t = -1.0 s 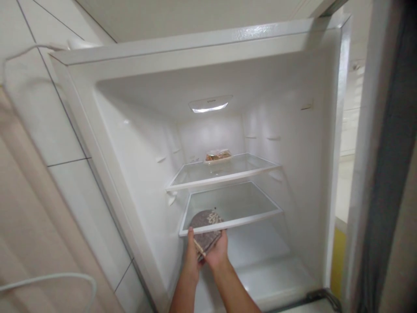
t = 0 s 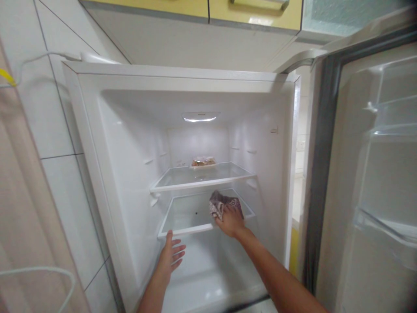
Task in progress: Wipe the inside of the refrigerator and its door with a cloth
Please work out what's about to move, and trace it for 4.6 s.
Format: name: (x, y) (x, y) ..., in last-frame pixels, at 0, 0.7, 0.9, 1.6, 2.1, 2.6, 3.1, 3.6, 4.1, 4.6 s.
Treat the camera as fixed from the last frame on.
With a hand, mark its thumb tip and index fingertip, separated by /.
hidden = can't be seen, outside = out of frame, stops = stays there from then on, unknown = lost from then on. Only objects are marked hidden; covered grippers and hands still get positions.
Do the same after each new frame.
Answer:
brown patterned cloth: (223, 204) (221, 211) (223, 209) (214, 209) (227, 192) (194, 197) (187, 201) (189, 200) (191, 199) (198, 206)
left hand: (172, 230)/(182, 240) (214, 224)/(214, 221) (231, 230)/(229, 207) (227, 218)/(226, 207) (238, 201)/(235, 193) (202, 200)/(200, 194) (199, 204)/(197, 199) unknown
right hand: (218, 203)/(219, 196) (237, 225)/(236, 213) (246, 233)/(241, 216) (247, 236)/(241, 216) (247, 232)/(241, 217) (246, 230)/(240, 216) (244, 231)/(240, 215) (245, 233)/(239, 216) (247, 233)/(240, 216) (247, 236)/(241, 215)

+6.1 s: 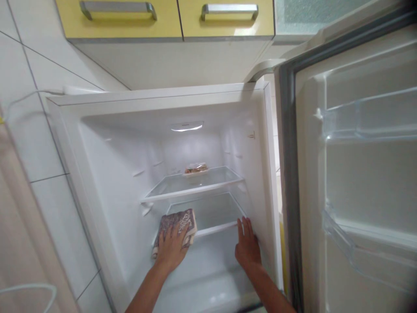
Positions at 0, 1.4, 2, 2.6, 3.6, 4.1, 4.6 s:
brown patterned cloth: (176, 230) (171, 223) (179, 206) (216, 216) (232, 203) (240, 196) (243, 198)
left hand: (184, 245)/(188, 225) (182, 229)/(183, 218) (189, 210)/(188, 203) (227, 229)/(227, 215) unknown
right hand: (245, 244)/(238, 221) (246, 243)/(238, 223) (244, 242)/(238, 222) (243, 243)/(237, 222) (245, 243)/(237, 221) (237, 239)/(234, 234) (238, 211)/(231, 200)

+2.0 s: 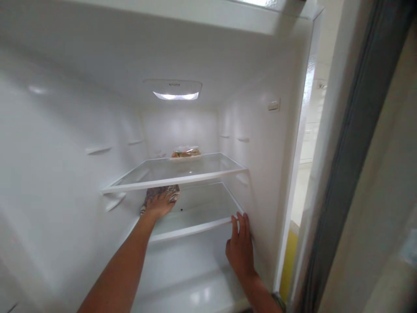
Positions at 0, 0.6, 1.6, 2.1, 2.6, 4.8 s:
brown patterned cloth: (161, 197) (206, 211) (227, 197) (238, 190) (243, 191) (243, 196)
left hand: (173, 202)/(173, 194) (219, 227)/(219, 210) unknown
right hand: (237, 240)/(231, 218) (236, 242)/(230, 218) (239, 242)/(231, 217) (231, 240)/(226, 232) (235, 206)/(226, 194) (241, 206)/(232, 193)

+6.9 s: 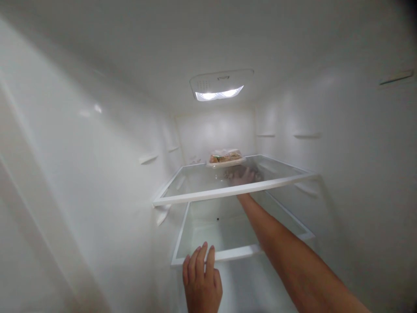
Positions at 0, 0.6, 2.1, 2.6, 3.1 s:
brown patterned cloth: (241, 175) (216, 177) (190, 197) (171, 237) (167, 232)
left hand: (209, 263)/(213, 249) (208, 263)/(213, 249) (210, 264)/(213, 248) (214, 280)/(213, 264) unknown
right hand: (232, 172)/(239, 168) (215, 186)/(211, 181) (184, 190)/(182, 195) (176, 256)/(163, 230) (179, 236)/(169, 230)

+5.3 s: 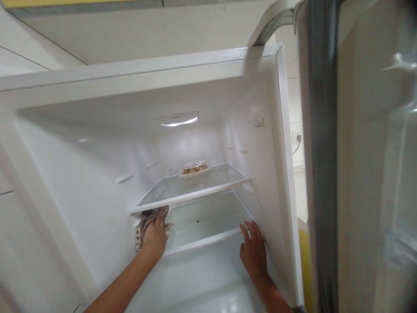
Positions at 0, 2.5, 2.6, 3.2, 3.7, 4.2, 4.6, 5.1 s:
brown patterned cloth: (151, 224) (144, 232) (142, 238) (172, 237) (162, 233) (153, 217) (158, 209) hidden
left hand: (164, 233)/(168, 222) (161, 244)/(166, 233) (158, 256)/(164, 248) (160, 247)/(166, 237) (150, 237)/(151, 227) (134, 218)/(142, 207) (124, 217)/(144, 196) unknown
right hand: (249, 241)/(240, 227) (251, 249)/(241, 227) (248, 243)/(242, 220) (234, 194)/(227, 176) (235, 194)/(228, 183) stops

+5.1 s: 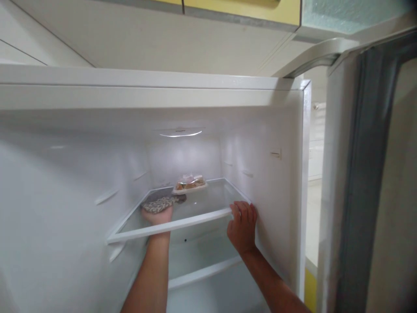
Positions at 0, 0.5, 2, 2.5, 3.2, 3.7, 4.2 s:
brown patterned cloth: hidden hidden (215, 193) (162, 201) (218, 208) (140, 239) (187, 212)

